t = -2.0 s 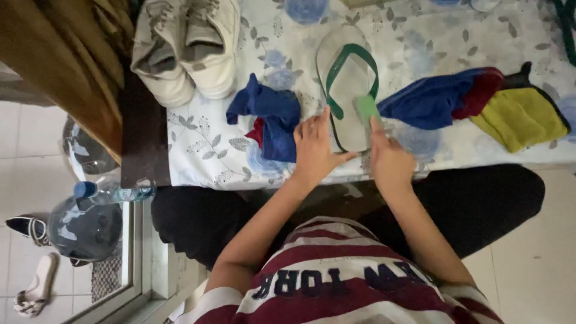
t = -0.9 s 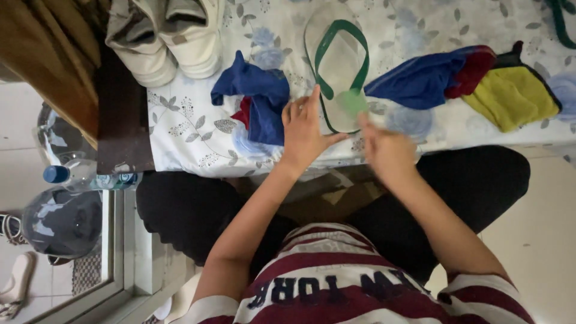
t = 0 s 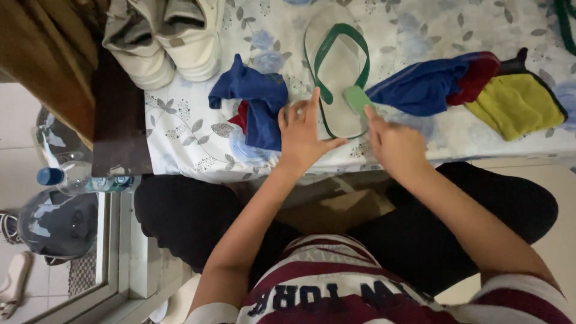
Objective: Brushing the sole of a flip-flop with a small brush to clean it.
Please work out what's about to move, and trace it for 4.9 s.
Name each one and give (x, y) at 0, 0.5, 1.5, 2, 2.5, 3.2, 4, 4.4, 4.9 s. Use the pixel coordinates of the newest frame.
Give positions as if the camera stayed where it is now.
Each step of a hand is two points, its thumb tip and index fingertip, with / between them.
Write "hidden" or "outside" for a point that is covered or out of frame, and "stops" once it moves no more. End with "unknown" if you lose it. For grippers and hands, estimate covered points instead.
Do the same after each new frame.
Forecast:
small green scrub brush: (359, 101) (344, 133) (345, 135) (367, 113) (367, 106) (351, 113) (346, 123) (338, 109) (347, 127)
right hand: (372, 126)/(371, 110) (360, 164)/(351, 141) (362, 168)/(352, 145) (385, 141)/(382, 132) (382, 99)/(400, 108) (358, 106)/(383, 100) (359, 122)/(385, 126) (350, 106)/(373, 115) (355, 120)/(380, 120)

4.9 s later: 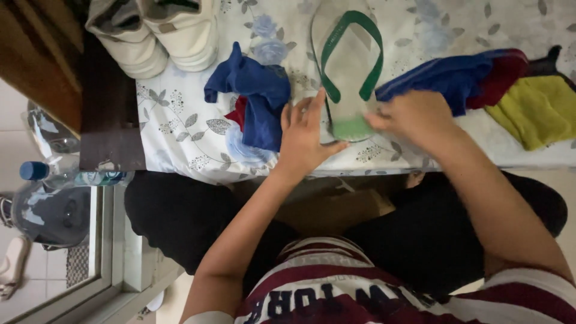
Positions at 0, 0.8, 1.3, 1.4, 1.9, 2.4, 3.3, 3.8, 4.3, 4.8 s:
small green scrub brush: (354, 127) (350, 127) (337, 97) (330, 85) (340, 108) (362, 120) (363, 139) (400, 117) (361, 145) (387, 124)
left hand: (348, 143)/(322, 87) (347, 145)/(316, 87) (349, 146)/(312, 83) (348, 145)/(311, 82) (348, 147)/(312, 84) (350, 146)/(314, 84) (345, 147)/(327, 91) stops
right hand: (364, 121)/(390, 121) (363, 121)/(392, 132) (356, 97)/(372, 112) (349, 83)/(366, 97) (354, 103)/(379, 112) (378, 120)/(399, 128) (385, 131)/(402, 149) (428, 95)/(436, 100) (381, 119)/(389, 128) (419, 102)/(421, 112)

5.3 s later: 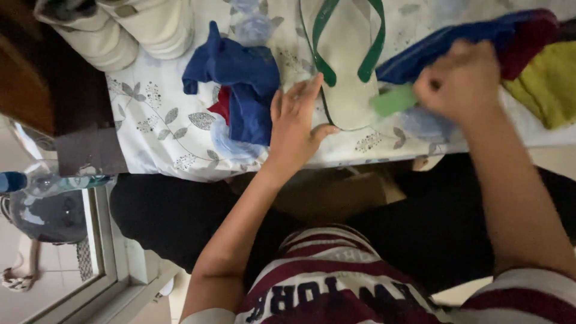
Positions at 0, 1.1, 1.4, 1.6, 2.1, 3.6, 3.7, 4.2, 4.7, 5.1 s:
small green scrub brush: (396, 100) (374, 121) (371, 124) (373, 115) (384, 89) (357, 111) (390, 72) (355, 121) (384, 67) (361, 82)
left hand: (337, 133)/(319, 77) (335, 130)/(314, 72) (333, 128)/(314, 72) (336, 129)/(314, 72) (326, 117)/(314, 73) (320, 112)/(312, 69) (321, 110)/(312, 69) (323, 112)/(325, 72) (321, 113)/(320, 73) (317, 111)/(313, 71)
right hand: (433, 71)/(437, 80) (407, 90)/(408, 105) (402, 93)/(405, 101) (408, 84)/(413, 98) (420, 64)/(429, 80) (392, 88)/(406, 98) (429, 53)/(440, 76) (386, 105)/(398, 120) (404, 97)/(414, 119) (403, 69)/(414, 94)

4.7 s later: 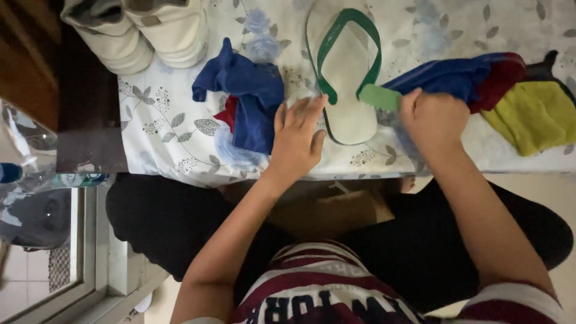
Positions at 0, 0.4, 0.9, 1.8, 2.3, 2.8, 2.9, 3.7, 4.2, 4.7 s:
small green scrub brush: (381, 98) (360, 109) (347, 114) (336, 97) (333, 108) (338, 116) (345, 136) (352, 141) (338, 134) (345, 139)
left hand: (324, 133)/(327, 98) (322, 131)/(322, 95) (320, 131)/(317, 93) (317, 129)/(310, 89) (315, 127)/(308, 87) (315, 123)/(303, 82) (313, 121)/(302, 81) (313, 124)/(307, 81) (317, 125)/(310, 83) (320, 128)/(314, 87)
right hand: (398, 125)/(406, 145) (398, 101)/(406, 123) (376, 104)/(388, 120) (365, 93)/(373, 115) (357, 116)/(358, 138) (360, 127)/(360, 149) (371, 143)/(371, 167) (366, 157)/(374, 139) (351, 156)/(352, 136) (351, 165)/(351, 144)

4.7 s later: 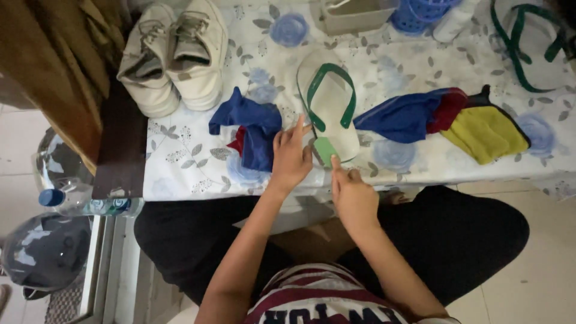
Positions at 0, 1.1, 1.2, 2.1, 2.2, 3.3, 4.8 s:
small green scrub brush: (328, 153) (330, 161) (326, 149) (330, 162) (321, 135) (315, 131) (327, 129)
right hand: (335, 173)/(333, 156) (341, 188)/(338, 164) (337, 176)/(334, 153) (338, 153)/(332, 131) (334, 149)/(327, 128) (325, 149)/(319, 132) (332, 149)/(331, 131)

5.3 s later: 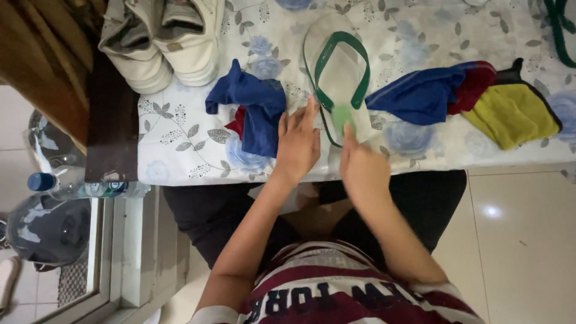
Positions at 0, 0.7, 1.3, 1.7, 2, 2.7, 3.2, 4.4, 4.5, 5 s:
small green scrub brush: (343, 119) (341, 135) (357, 118) (351, 139) (352, 117) (352, 125) (364, 114) (372, 113) (367, 139) (359, 144)
left hand: (316, 131)/(309, 97) (320, 131)/(313, 98) (321, 131)/(316, 97) (321, 133)/(315, 98) (321, 128)/(315, 97) (321, 129)/(316, 97) (322, 129)/(317, 96) (321, 128)/(328, 100) stops
right hand: (348, 145)/(348, 122) (346, 167)/(346, 141) (364, 147)/(364, 122) (358, 172)/(357, 144) (356, 149)/(358, 126) (359, 152)/(358, 128) (369, 140)/(369, 119) (370, 148)/(377, 120) (369, 173)/(375, 143) (358, 180)/(364, 149)

